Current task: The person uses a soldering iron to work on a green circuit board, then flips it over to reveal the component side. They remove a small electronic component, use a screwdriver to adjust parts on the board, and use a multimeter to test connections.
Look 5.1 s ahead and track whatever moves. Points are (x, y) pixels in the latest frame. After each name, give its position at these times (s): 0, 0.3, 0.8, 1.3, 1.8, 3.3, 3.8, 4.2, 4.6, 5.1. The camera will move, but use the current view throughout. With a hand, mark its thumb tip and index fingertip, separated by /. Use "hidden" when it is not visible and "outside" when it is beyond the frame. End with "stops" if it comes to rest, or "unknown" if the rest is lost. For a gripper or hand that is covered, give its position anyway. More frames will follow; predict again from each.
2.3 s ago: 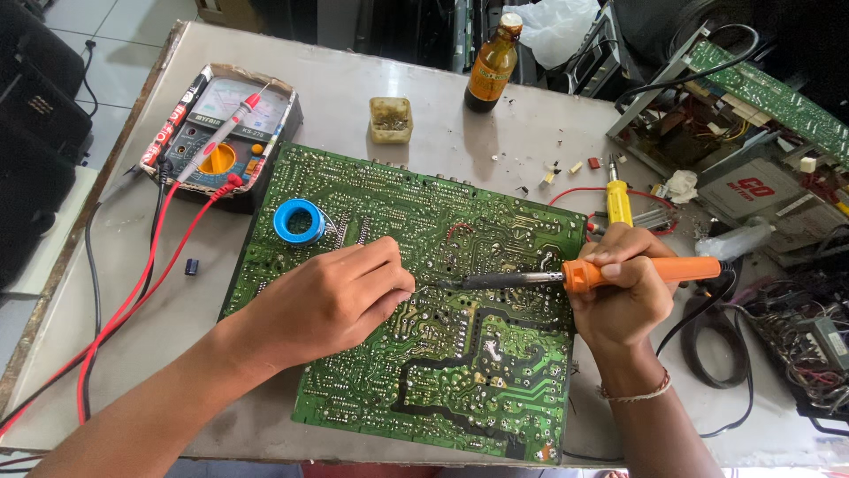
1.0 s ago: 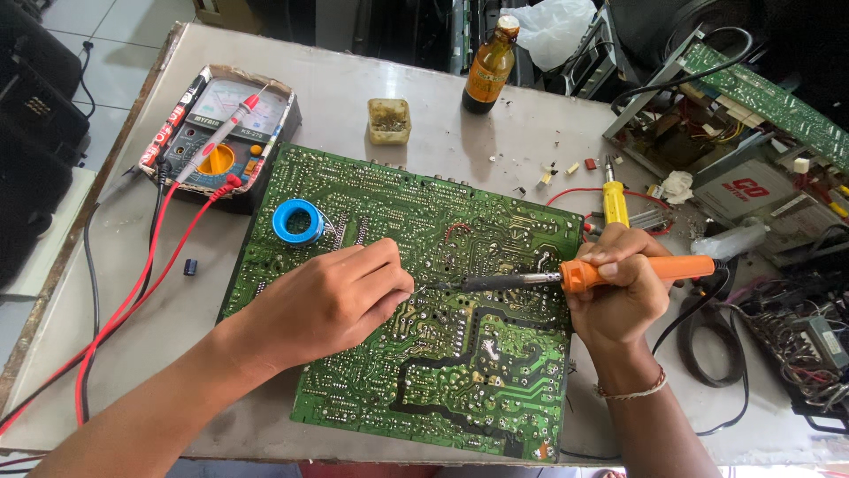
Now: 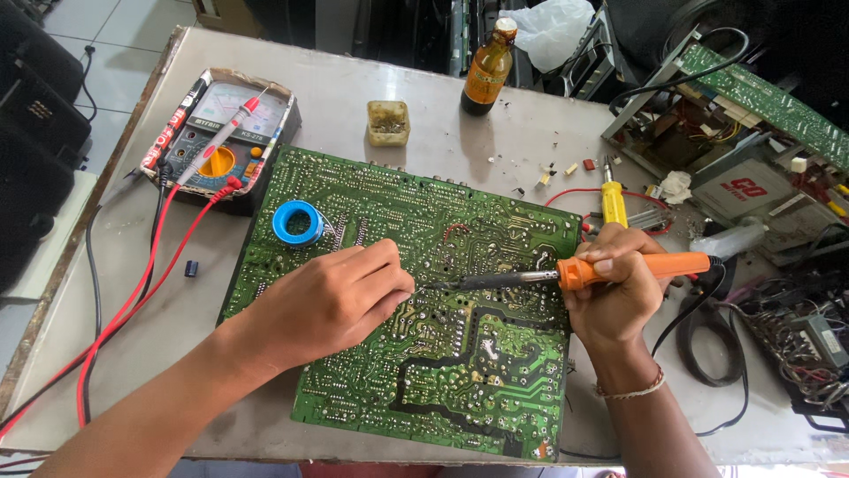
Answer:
thin silver solder wire: (424, 288) (419, 287) (420, 289) (421, 289) (421, 287) (425, 289) (413, 288) (421, 290) (410, 292) (408, 292)
left hand: (406, 289)/(399, 296) (399, 291)/(395, 294) (399, 291)/(394, 296) (399, 290)/(394, 298) (400, 288)/(395, 296) (408, 286)/(396, 299) (392, 289)/(386, 296) (398, 292)/(386, 301) (387, 298)/(386, 293) (388, 297)/(387, 289)

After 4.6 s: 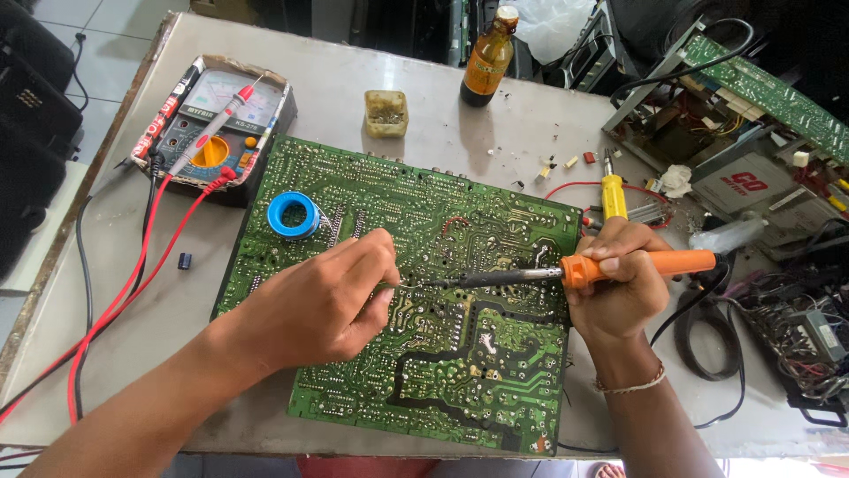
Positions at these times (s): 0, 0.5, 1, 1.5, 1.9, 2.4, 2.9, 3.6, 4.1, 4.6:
left hand: (385, 292)/(384, 287) (387, 291)/(386, 283) (387, 275)/(386, 288) (386, 279)/(385, 293) (387, 279)/(381, 295) (389, 278)/(382, 297) (391, 281)/(384, 295) (385, 277)/(380, 285) (395, 277)/(390, 286) (380, 266)/(376, 276)

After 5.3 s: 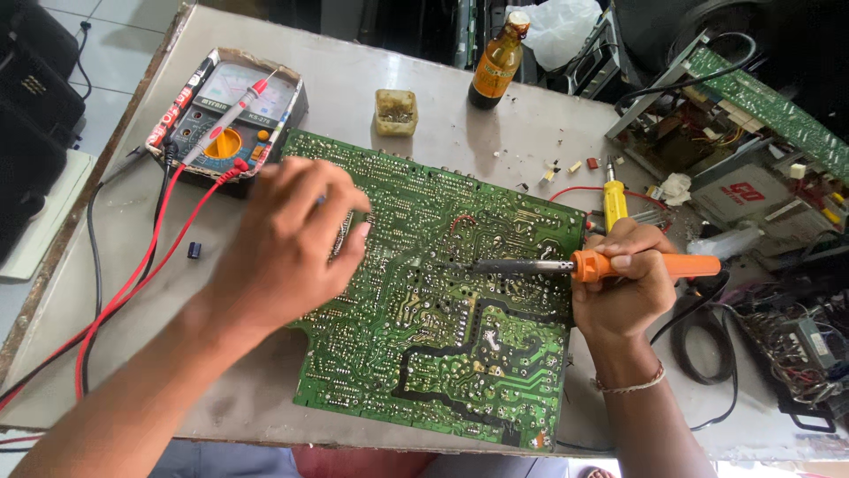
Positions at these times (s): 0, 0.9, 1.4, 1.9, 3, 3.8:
orange-handled soldering iron: (593, 266) (621, 216) (617, 220) (735, 203) outside outside
blue solder spool: hidden (352, 231) (170, 348) stops
left hand: (367, 230)/(360, 206) (302, 236)/(308, 197) (190, 344)/(162, 315) unknown
right hand: (622, 264)/(616, 266) (646, 219)/(643, 221) (642, 222)/(638, 225) (760, 214)/(758, 213) outside outside

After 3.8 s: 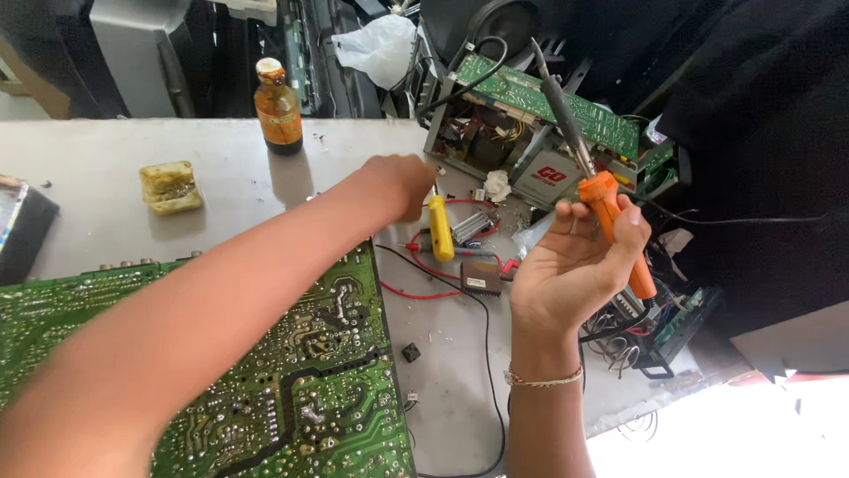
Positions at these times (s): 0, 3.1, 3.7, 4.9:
orange-handled soldering iron: (600, 191) outside (653, 386) (641, 387)
left hand: (407, 206)/(409, 201) outside outside outside
right hand: (635, 216)/(622, 208) outside (695, 383)/(691, 396) (558, 432)/(600, 420)

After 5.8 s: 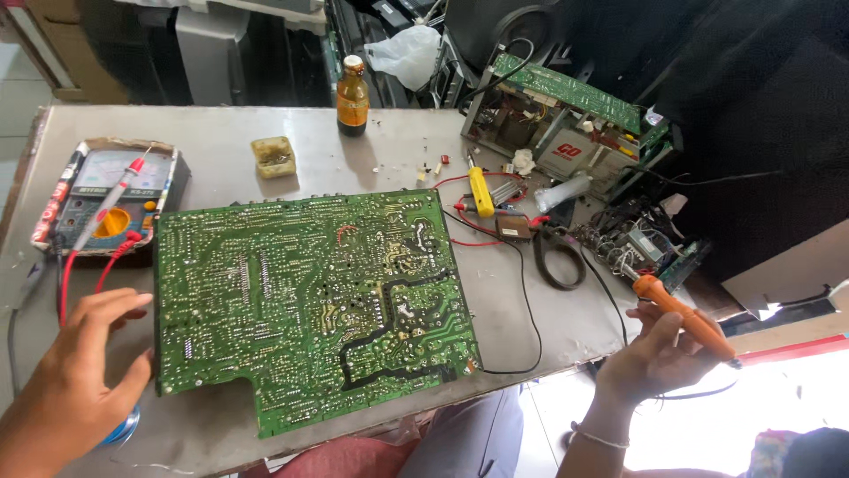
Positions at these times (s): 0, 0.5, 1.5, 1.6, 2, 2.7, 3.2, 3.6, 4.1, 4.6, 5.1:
large green and brown circuit board: (316, 305) (320, 305) (301, 234) (305, 247) (300, 284) (300, 296) (299, 298) (297, 296) (300, 301) (313, 304) (311, 305)
small dark capacitor: hidden hidden hidden hidden hidden hidden (134, 253) (133, 252) (136, 256) (206, 294) (273, 329)
left hand: (143, 357)/(144, 300) (128, 370)/(184, 329) (119, 172)/(132, 198) (131, 184)/(147, 209) (124, 229)/(154, 258) (169, 255)/(161, 282) (154, 253)/(152, 281) (159, 257)/(153, 288) (159, 252)/(151, 291) (227, 296)/(211, 305) (258, 303)/(244, 333)
right hand: (682, 314)/(706, 320) (483, 334)/(459, 309) (468, 155)/(451, 161) (450, 154)/(434, 157) (435, 181)/(427, 199) (429, 194)/(436, 223) (427, 194)/(436, 226) (428, 194)/(436, 226) (428, 200)/(435, 228) (419, 201)/(438, 227) (419, 202)/(444, 226)

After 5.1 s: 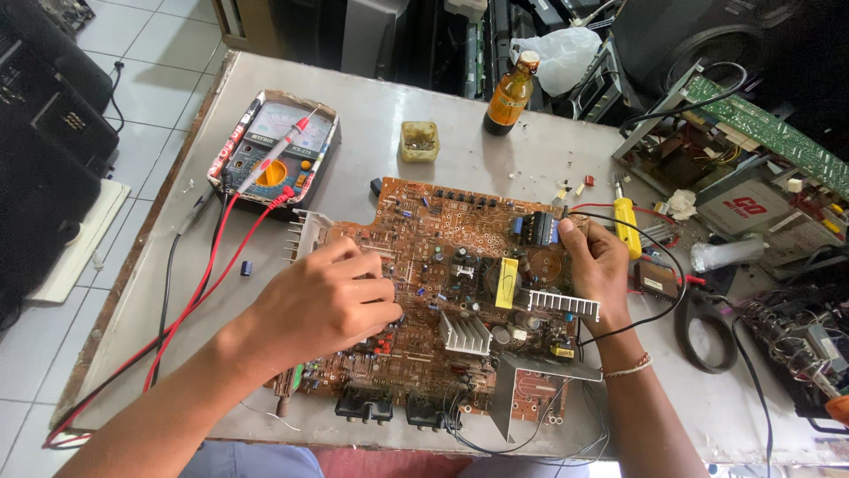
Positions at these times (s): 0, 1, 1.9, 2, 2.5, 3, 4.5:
small dark capacitor: (397, 321) (398, 318) (406, 224) (407, 210) (414, 204) (422, 199) hidden
left hand: (389, 290)/(370, 317) (394, 302)/(380, 314) (408, 274)/(395, 283) (406, 227)/(397, 229) (395, 213)/(389, 218) (416, 215)/(414, 203) (312, 192)/(317, 167)
right hand: (565, 224)/(587, 258) (570, 223)/(577, 257) (568, 225)/(568, 250) (564, 221)/(563, 247) (561, 227)/(562, 254) (560, 225)/(562, 254) (589, 227)/(577, 262)

